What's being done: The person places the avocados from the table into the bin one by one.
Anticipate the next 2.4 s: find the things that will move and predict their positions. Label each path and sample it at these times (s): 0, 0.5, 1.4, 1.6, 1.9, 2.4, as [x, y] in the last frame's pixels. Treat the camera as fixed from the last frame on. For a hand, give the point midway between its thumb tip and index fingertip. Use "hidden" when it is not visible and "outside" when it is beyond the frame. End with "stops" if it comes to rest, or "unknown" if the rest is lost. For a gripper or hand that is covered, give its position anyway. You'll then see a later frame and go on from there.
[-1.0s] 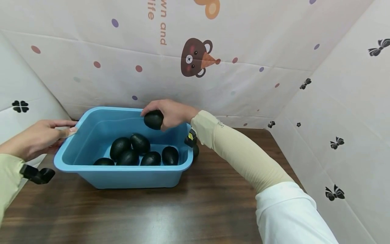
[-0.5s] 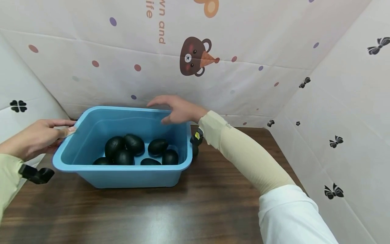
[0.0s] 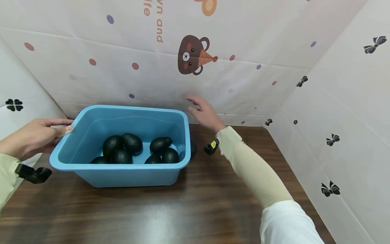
right hand: [187, 103] [185, 134] [183, 147] [183, 147] [184, 146] [186, 144]

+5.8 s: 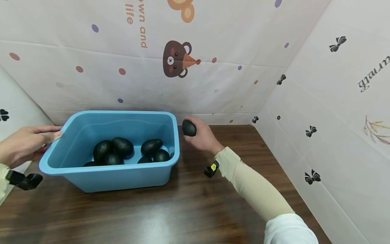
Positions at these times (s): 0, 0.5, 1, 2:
dark green avocado: [189, 128] [188, 124] [182, 121] [151, 122]
right hand: [184, 127] [183, 123] [176, 120] [144, 123]

